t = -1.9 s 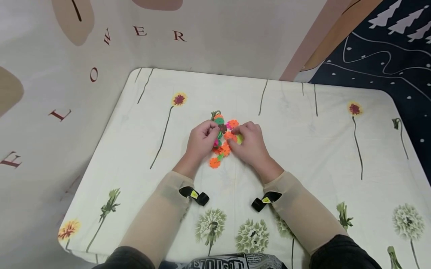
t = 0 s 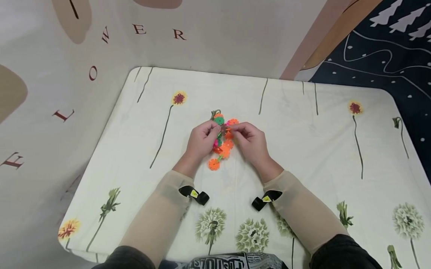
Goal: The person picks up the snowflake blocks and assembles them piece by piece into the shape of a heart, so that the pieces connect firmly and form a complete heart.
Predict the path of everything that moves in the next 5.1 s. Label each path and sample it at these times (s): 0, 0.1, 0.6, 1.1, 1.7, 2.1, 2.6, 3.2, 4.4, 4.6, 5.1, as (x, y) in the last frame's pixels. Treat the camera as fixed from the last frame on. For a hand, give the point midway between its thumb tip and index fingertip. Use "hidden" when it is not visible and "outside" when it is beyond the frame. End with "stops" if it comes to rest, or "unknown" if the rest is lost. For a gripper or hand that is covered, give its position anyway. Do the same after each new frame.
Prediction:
orange snowflake block: (229, 136) (229, 136) (229, 136) (229, 136) (229, 136) (229, 136) (229, 135) (229, 136) (232, 128) stops

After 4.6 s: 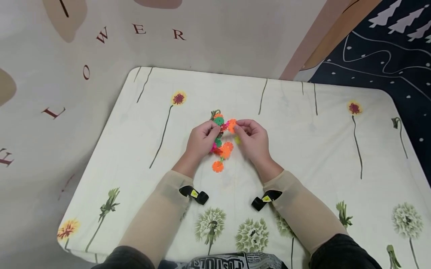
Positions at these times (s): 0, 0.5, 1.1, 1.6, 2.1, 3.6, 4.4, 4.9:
chain of linked multicolored snowflake blocks: (218, 150) (218, 150) (218, 151) (218, 151) (217, 153) (215, 157) stops
orange snowflake block: (232, 128) (231, 129) (232, 127) (231, 126) (227, 128) (227, 135) (224, 134) (223, 134)
orange snowflake block: (228, 146) (228, 146) (228, 146) (228, 146) (228, 146) (227, 142) (230, 129) (227, 130)
right hand: (229, 125) (228, 127) (229, 126) (227, 124) (222, 127) (219, 141) (225, 128) (225, 129)

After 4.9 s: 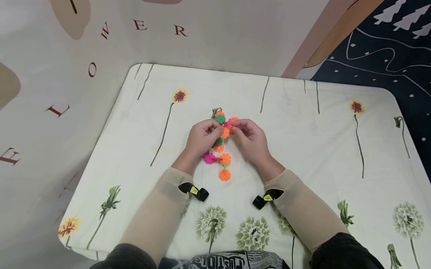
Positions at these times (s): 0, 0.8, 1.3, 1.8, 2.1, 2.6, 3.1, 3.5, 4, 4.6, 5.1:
yellow snowflake block: (241, 136) (241, 136) (241, 136) (241, 136) (241, 136) (242, 137) (238, 127) (240, 121) (237, 122) (235, 123) (233, 123)
right hand: (227, 127) (225, 126) (223, 130) (234, 127) (233, 137) (236, 137) (231, 127) (237, 119) (235, 119) (232, 120) (229, 123)

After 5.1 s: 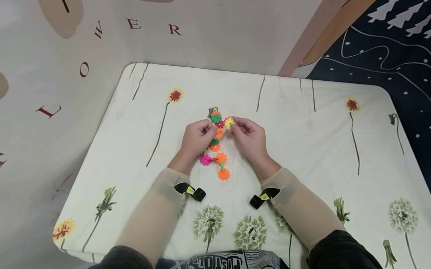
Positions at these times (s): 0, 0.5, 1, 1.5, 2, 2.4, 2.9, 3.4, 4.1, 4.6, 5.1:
orange snowflake block: (219, 134) (217, 135) (216, 135) (215, 136) (216, 137) (215, 137) (216, 136) (219, 137) (215, 140) stops
yellow snowflake block: (229, 123) (228, 124) (227, 125) (227, 127) (228, 128) (227, 128) (227, 129) (227, 125) (223, 127) stops
orange snowflake block: (230, 120) (230, 120) (230, 120) (230, 120) (230, 120) (230, 120) (230, 120) (230, 120) (230, 120) (230, 119) (230, 130)
right hand: (226, 122) (224, 124) (224, 126) (224, 127) (224, 128) (224, 128) (223, 129) (222, 126) (217, 127) (222, 127) (222, 130)

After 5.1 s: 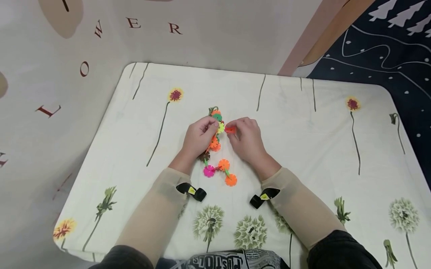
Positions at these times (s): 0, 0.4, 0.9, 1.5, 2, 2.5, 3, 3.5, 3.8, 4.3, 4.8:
orange snowflake block: (230, 130) (231, 125) (228, 125) (228, 126) (225, 126) (224, 127) (225, 127) (225, 127) (224, 127) (224, 127) (223, 123)
pink snowflake block: (225, 122) (225, 122) (225, 122) (225, 122) (225, 122) (225, 122) (226, 124) (228, 126) (229, 127) (228, 129) (226, 131)

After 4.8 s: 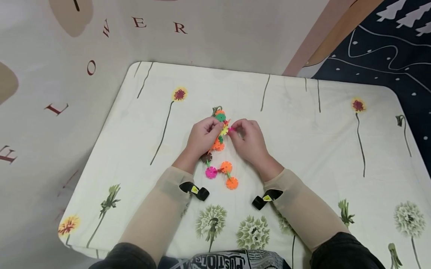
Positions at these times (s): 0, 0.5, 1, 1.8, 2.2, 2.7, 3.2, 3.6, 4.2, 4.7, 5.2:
chain of linked multicolored snowflake blocks: (214, 165) (214, 166) (213, 167) (214, 167) (213, 167) (213, 168) (212, 166) (213, 163) (217, 152) (226, 138) (232, 129)
orange snowflake block: hidden hidden hidden hidden hidden hidden hidden hidden hidden (227, 128) (235, 117)
orange snowflake block: (216, 144) (216, 145) (216, 147) (216, 147) (215, 147) (215, 148) (215, 147) (219, 144) (223, 135) (234, 123) (242, 113)
orange snowflake block: hidden hidden hidden hidden hidden hidden hidden hidden (229, 129) (241, 118) (249, 111)
yellow snowflake block: (224, 130) (226, 132) (227, 135) (226, 135) (225, 136) (225, 137) (226, 135) (228, 131) (235, 124) (248, 115) (257, 109)
orange snowflake block: (227, 123) (228, 126) (231, 129) (229, 128) (229, 130) (228, 131) (230, 130) (234, 125) (241, 120) (254, 112) (263, 108)
pink snowflake block: (230, 131) (238, 121) (237, 121) (235, 122) (234, 123) (232, 124) (235, 123) (238, 121) (247, 117) (260, 111) (269, 108)
left hand: (216, 127) (217, 129) (219, 132) (218, 132) (218, 132) (218, 133) (218, 131) (218, 129) (217, 125) (223, 132) (226, 134)
right hand: (225, 130) (234, 119) (234, 118) (230, 120) (229, 120) (227, 123) (230, 121) (234, 118) (244, 112) (256, 106) (265, 104)

